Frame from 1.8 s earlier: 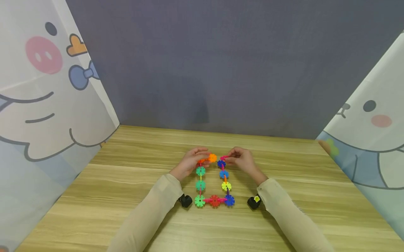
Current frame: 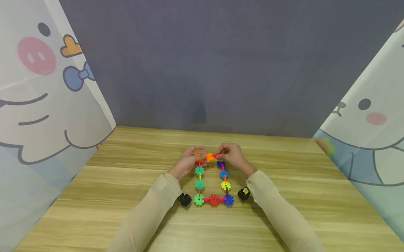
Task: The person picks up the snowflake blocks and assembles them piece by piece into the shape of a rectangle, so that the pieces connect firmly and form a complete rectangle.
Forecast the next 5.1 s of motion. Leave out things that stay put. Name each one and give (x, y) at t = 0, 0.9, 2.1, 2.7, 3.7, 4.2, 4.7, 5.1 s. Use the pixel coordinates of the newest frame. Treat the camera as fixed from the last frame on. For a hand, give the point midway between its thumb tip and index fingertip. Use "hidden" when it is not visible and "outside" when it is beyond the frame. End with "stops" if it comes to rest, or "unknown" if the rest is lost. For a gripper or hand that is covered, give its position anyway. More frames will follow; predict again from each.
multicolored snowflake block frame: (213, 179) (211, 180) (212, 179) (212, 178) (208, 175) (205, 165) (205, 153) (205, 149)
pink snowflake block: (217, 155) (214, 158) (215, 157) (216, 156) (211, 152) (204, 143) (198, 132) (196, 129)
left hand: (204, 153) (202, 155) (203, 155) (204, 153) (199, 149) (191, 142) (185, 134) (183, 133)
right hand: (217, 158) (219, 162) (222, 156) (221, 156) (223, 153) (230, 159) (228, 163) (226, 163)

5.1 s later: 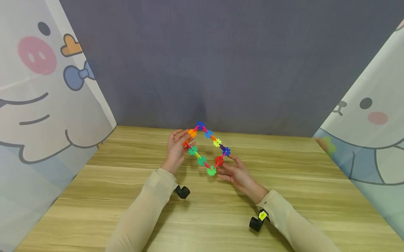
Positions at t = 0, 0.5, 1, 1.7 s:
pink snowflake block: (196, 129) (197, 132) (196, 138) (189, 144)
left hand: (183, 132) (186, 135) (185, 143) (177, 148)
right hand: (227, 162) (230, 157) (234, 154) (225, 152)

